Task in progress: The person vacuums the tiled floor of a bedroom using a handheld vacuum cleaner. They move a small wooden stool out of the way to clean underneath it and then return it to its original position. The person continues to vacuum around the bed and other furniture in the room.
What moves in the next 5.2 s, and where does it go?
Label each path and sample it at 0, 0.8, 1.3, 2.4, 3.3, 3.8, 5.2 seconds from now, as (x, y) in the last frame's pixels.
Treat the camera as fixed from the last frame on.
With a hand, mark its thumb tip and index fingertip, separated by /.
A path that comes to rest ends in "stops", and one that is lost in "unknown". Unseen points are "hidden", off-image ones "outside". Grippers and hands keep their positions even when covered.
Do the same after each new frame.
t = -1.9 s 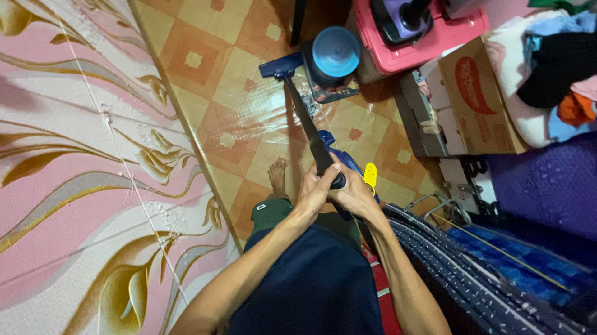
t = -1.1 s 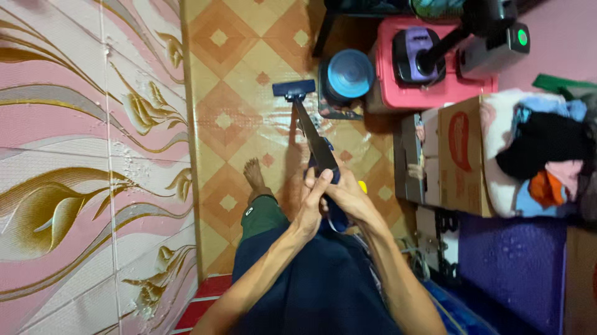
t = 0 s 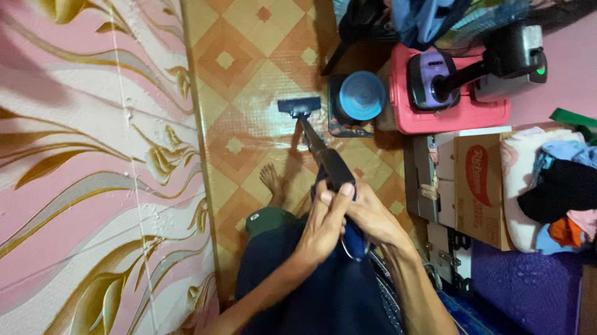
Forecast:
blue and black stick vacuum cleaner: (323, 155) (309, 82) (249, 4) outside outside outside outside
left hand: (347, 189)/(343, 184) (319, 107)/(313, 101) (238, 23)/(245, 30) outside outside outside outside
right hand: (324, 194)/(325, 189) (296, 116)/(315, 97) (226, 46)/(255, 13) outside outside outside outside

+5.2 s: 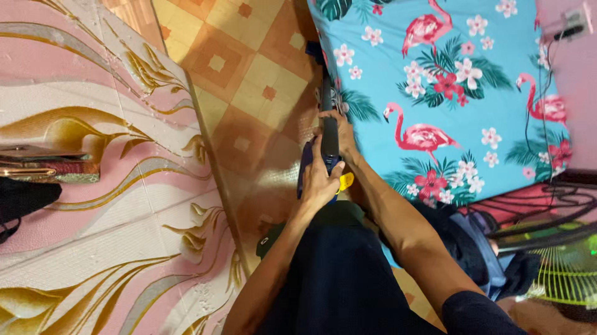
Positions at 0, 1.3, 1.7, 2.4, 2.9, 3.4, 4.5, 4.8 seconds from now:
blue and black stick vacuum cleaner: (328, 126) (316, 72) (324, 27) (308, 53) outside outside outside outside
left hand: (342, 163)/(317, 133) (339, 98)/(303, 72) (347, 50)/(315, 31) (344, 77)/(300, 67) outside outside outside outside
right hand: (315, 131)/(322, 118) (306, 83)/(309, 71) (315, 40)/(312, 30) (300, 68)/(299, 59) outside outside outside outside

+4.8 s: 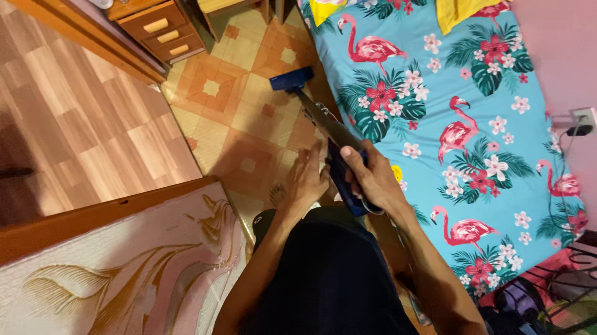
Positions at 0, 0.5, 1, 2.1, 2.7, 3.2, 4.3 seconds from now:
blue and black stick vacuum cleaner: (334, 132) (313, 104) (323, 124) (273, 59) (295, 92) (284, 109) (283, 67)
left hand: (327, 167)/(318, 140) (323, 164)/(309, 133) (342, 156)/(318, 124) (306, 141)/(278, 124) (308, 131)/(288, 118) (288, 135)/(294, 131) (296, 99)/(291, 98)
right hand: (345, 149)/(350, 155) (319, 125)/(328, 129) (347, 145)/(353, 151) (281, 66)/(285, 77) (305, 106)/(304, 111) (292, 120)/(289, 123) (288, 69)/(289, 79)

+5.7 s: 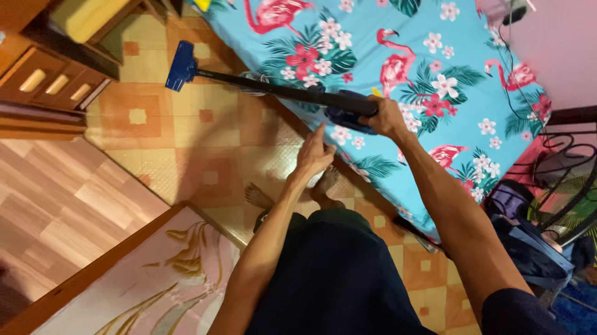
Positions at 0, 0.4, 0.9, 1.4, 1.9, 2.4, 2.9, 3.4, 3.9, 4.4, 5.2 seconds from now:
blue and black stick vacuum cleaner: (294, 94) (288, 114) (275, 125) (276, 122) (276, 112) stops
left hand: (332, 148)/(320, 122) (368, 134)/(358, 108) (354, 143)/(352, 127) (350, 145)/(341, 130) (312, 158)/(309, 152) (195, 151)/(194, 148) (111, 84)/(119, 80) (106, 66)/(116, 69) (97, 49)/(114, 54) (101, 48)/(105, 48) (114, 65)/(117, 64)
right hand: (361, 121)/(366, 105) (371, 134)/(373, 118) (369, 145)/(367, 130) (371, 144)/(368, 121) (334, 145)/(335, 129) (220, 137)/(213, 134) (157, 46)/(157, 51) (148, 14)/(147, 21) (141, 15)/(144, 15) (148, 19)/(119, 7) (146, 24)/(149, 24)

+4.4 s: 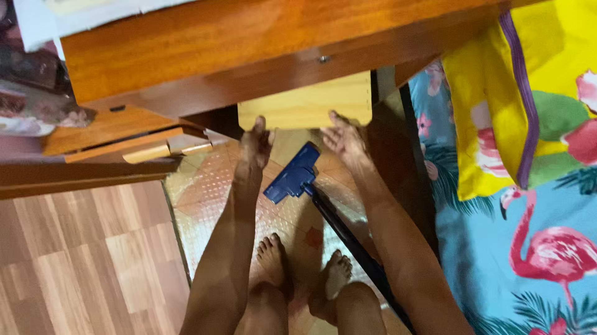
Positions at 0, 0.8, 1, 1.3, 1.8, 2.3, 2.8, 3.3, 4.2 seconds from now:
blue and black stick vacuum cleaner: (368, 265) (368, 265) (368, 265) (368, 265) (368, 265) (368, 265) (368, 265) outside outside
small light wooden stool: (305, 104) (319, 134) (295, 176) (199, 257) (119, 284) (159, 271) (168, 274) stops
left hand: (260, 116)/(263, 115) (269, 178)/(273, 174) (250, 233)/(254, 227) (195, 307)/(203, 303) (140, 321)/(149, 312) (170, 307)/(173, 305) outside/(263, 324) outside outside
right hand: (369, 163)/(338, 119) (364, 170)/(361, 163) (349, 221)/(348, 212) (284, 268)/(286, 258) (211, 273)/(214, 265) (234, 271)/(237, 262) outside/(277, 319) outside outside

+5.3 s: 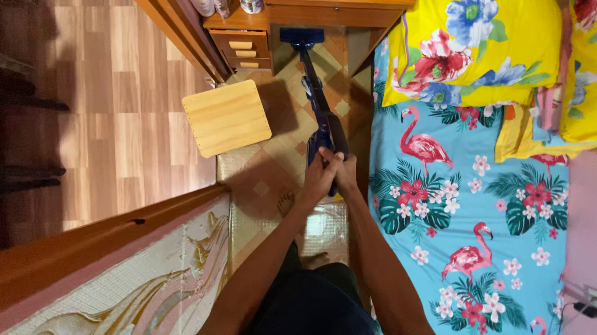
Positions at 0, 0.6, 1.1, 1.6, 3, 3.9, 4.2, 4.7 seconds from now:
blue and black stick vacuum cleaner: (322, 114) (343, 170) (317, 121) (311, 121) (334, 138) (334, 109) (345, 130) (332, 110)
left hand: (341, 154)/(331, 155) (355, 231)/(360, 232) (303, 159)/(306, 165) (304, 149)/(296, 143) (335, 165)/(331, 178) (331, 143)/(325, 142) (341, 165)/(338, 163) (324, 143)/(315, 134)
right hand: (323, 150)/(328, 159) (357, 233)/(365, 246) (306, 160)/(309, 154) (301, 149)/(306, 163) (332, 158)/(342, 158) (331, 126)/(342, 129) (348, 150)/(363, 146) (327, 127)/(336, 126)

